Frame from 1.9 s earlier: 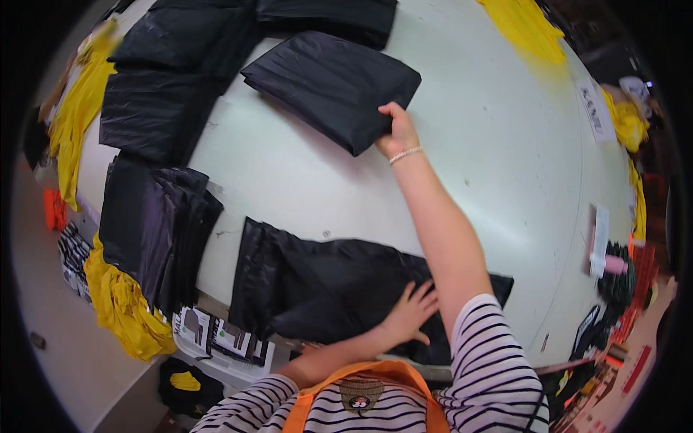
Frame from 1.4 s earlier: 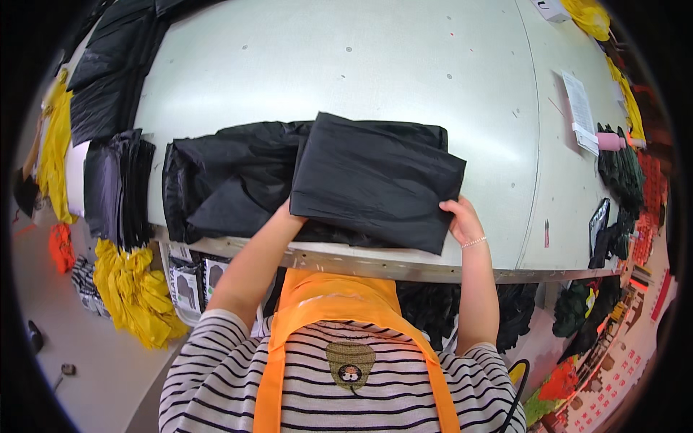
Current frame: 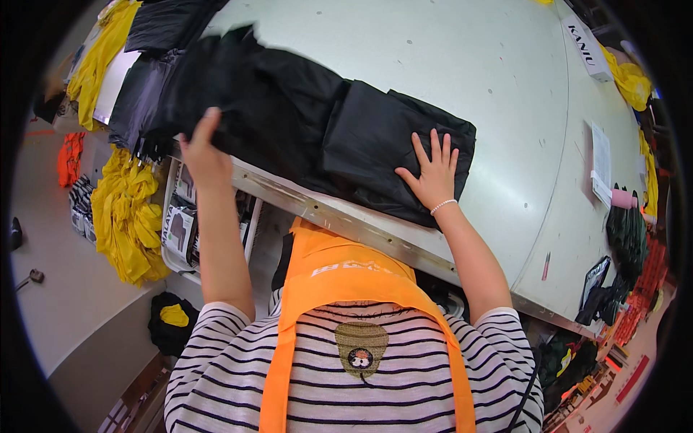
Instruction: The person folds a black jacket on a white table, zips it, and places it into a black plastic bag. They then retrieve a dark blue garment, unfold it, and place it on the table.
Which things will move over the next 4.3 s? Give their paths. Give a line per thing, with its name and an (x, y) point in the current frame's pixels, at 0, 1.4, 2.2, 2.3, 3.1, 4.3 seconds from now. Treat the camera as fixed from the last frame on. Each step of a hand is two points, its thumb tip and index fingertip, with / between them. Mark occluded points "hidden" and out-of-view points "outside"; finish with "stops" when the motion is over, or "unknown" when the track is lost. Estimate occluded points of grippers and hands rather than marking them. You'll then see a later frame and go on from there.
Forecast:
black jacket: (287, 114) (401, 177) (378, 117) (370, 113) (350, 94) (358, 204)
black HIMALAYA packaging bag: (141, 97) (141, 97) (141, 97) (141, 97) (148, 98) (335, 93)
left hand: (222, 117)/(217, 109) (376, 213)/(334, 180) (348, 166)/(336, 155) (349, 164)/(340, 151) (167, 115)/(156, 104) (335, 134)/(335, 132)
right hand: (399, 169)/(416, 135) (441, 190)/(475, 181) (358, 167)/(361, 134) (345, 162)/(354, 128) (333, 135)/(341, 98) (368, 280)/(368, 242)

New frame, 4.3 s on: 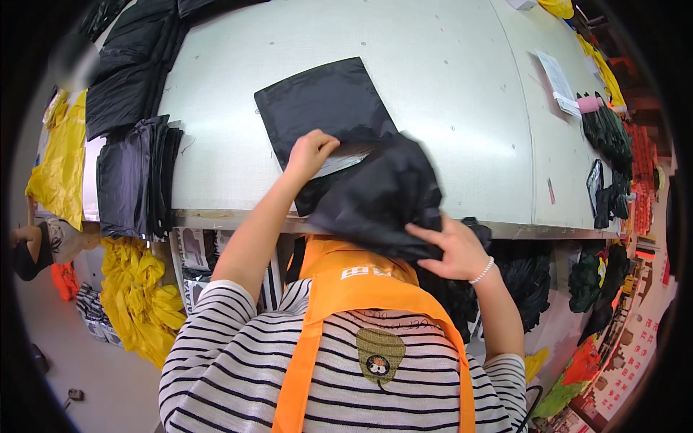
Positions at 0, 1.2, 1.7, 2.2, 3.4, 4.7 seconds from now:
black jacket: (384, 200) (385, 202) (370, 216) (377, 191) (342, 138) (379, 141)
black HIMALAYA packaging bag: (323, 110) (332, 118) (291, 125) (389, 98) (333, 95) (353, 103)
left hand: (337, 147)/(335, 146) (337, 205)/(339, 203) (381, 140)/(374, 135) (326, 187)/(308, 143) (326, 185)/(328, 174) (369, 186)/(403, 158)
right hand: (424, 260)/(412, 227) (369, 169)/(377, 160) (348, 188)/(358, 182) (395, 152)/(403, 130) (361, 179)/(357, 171) (377, 182)/(371, 175)

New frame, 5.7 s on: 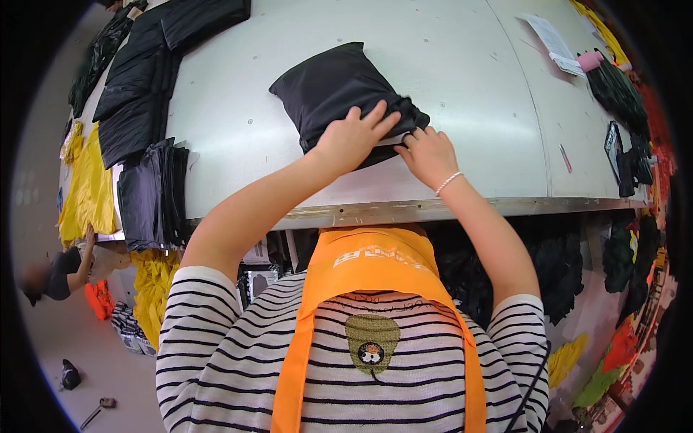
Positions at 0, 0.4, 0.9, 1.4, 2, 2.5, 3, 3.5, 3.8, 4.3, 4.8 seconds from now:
black jacket: (395, 121) (396, 148) (393, 128) (389, 116) (397, 144) (431, 135) (429, 144) (436, 144) (449, 153) (443, 168) hidden
black HIMALAYA packaging bag: (336, 95) (338, 109) (331, 102) (324, 95) (347, 122) (364, 123) (372, 127) (373, 135) (382, 148) (379, 158) (371, 165)
left hand: (366, 141)/(398, 115) (372, 168)/(386, 156) (368, 143)/(386, 124) (370, 125)/(384, 106) (396, 133)/(395, 103) (409, 164)/(413, 156) (403, 176)/(405, 161) (412, 193)/(415, 188) (428, 178)/(440, 172) (436, 162)/(442, 144) (435, 143)/(429, 128)
right hand: (400, 150)/(409, 148) (465, 121)/(470, 116) (416, 141)/(410, 136) (363, 171)/(364, 159) (391, 186)/(391, 187) (413, 195)/(411, 196) (419, 198)/(418, 198) (424, 203)/(423, 203) (429, 194)/(437, 205) (459, 166)/(463, 159) (446, 146)/(446, 140)

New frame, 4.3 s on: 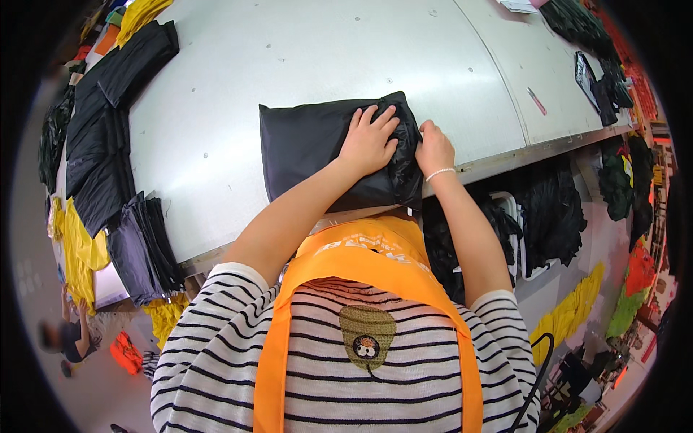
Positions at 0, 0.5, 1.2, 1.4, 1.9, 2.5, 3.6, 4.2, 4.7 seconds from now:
black HIMALAYA packaging bag: (336, 154) (330, 164) (317, 165) (315, 165) (323, 163) (320, 161) (314, 151) (314, 157) (314, 157)
left hand: (395, 143)/(397, 121) (388, 124)/(378, 109) (333, 128)/(319, 104) (333, 123)/(320, 103) (340, 98)/(338, 100) (343, 96)/(337, 100) (364, 155)/(368, 136) (380, 197)/(384, 160) (379, 198)/(385, 165)
right hand: (422, 138)/(424, 131) (401, 123)/(400, 117) (362, 124)/(366, 128) (350, 125)/(352, 127) (348, 95)/(347, 94) (370, 136)/(375, 136) (375, 147)/(372, 138) (357, 106)/(359, 105) (367, 113)/(367, 111)

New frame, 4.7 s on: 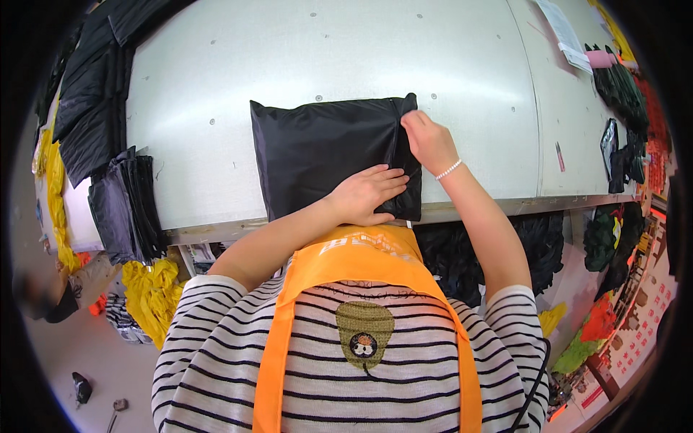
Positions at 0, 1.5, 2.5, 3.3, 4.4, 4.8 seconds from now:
black HIMALAYA packaging bag: (336, 158) (339, 165) (341, 161) (343, 165) (381, 158) (384, 150)
left hand: (391, 217)/(405, 186) (398, 172)/(403, 157) (398, 96)/(384, 107) (399, 100)/(387, 104) (369, 170)/(350, 143) (350, 187)/(309, 185)
right hand: (404, 127)/(405, 125) (406, 116)/(408, 115) (394, 142)/(393, 142) (400, 109)/(403, 110) (451, 169)/(437, 169) (452, 143)/(454, 135)

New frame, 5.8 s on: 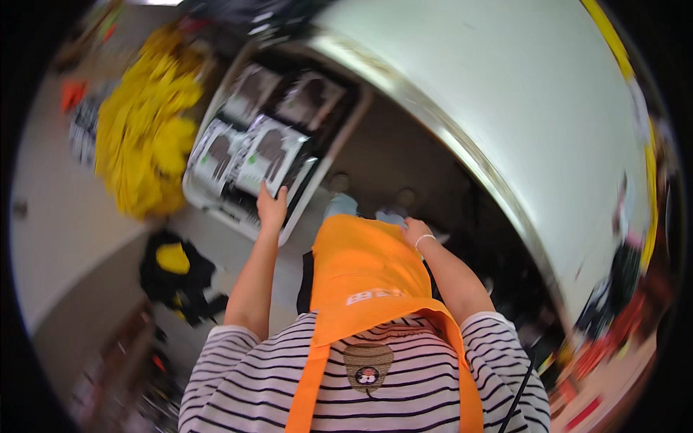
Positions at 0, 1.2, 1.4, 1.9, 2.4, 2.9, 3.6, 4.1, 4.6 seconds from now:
dark garment bundle with blue tie and tag: hidden (378, 307) (366, 322) (373, 323) (389, 331) (397, 292) (377, 329) (387, 308) (397, 308)
left hand: (285, 188)/(263, 181) (397, 188)/(409, 164) (397, 185)/(410, 162) (392, 265)/(420, 261) (405, 345)/(406, 344) (406, 348)/(416, 346) (396, 350)/(404, 349) (406, 330)/(415, 328) (416, 331)/(422, 329)
right hand: (400, 227)/(405, 223) (385, 313)/(389, 315) (373, 331)/(371, 328) (344, 345)/(351, 334) (384, 378)/(389, 371) (377, 332)/(412, 347) (400, 401)/(409, 393) (330, 377)/(350, 374) (329, 364)/(354, 367)

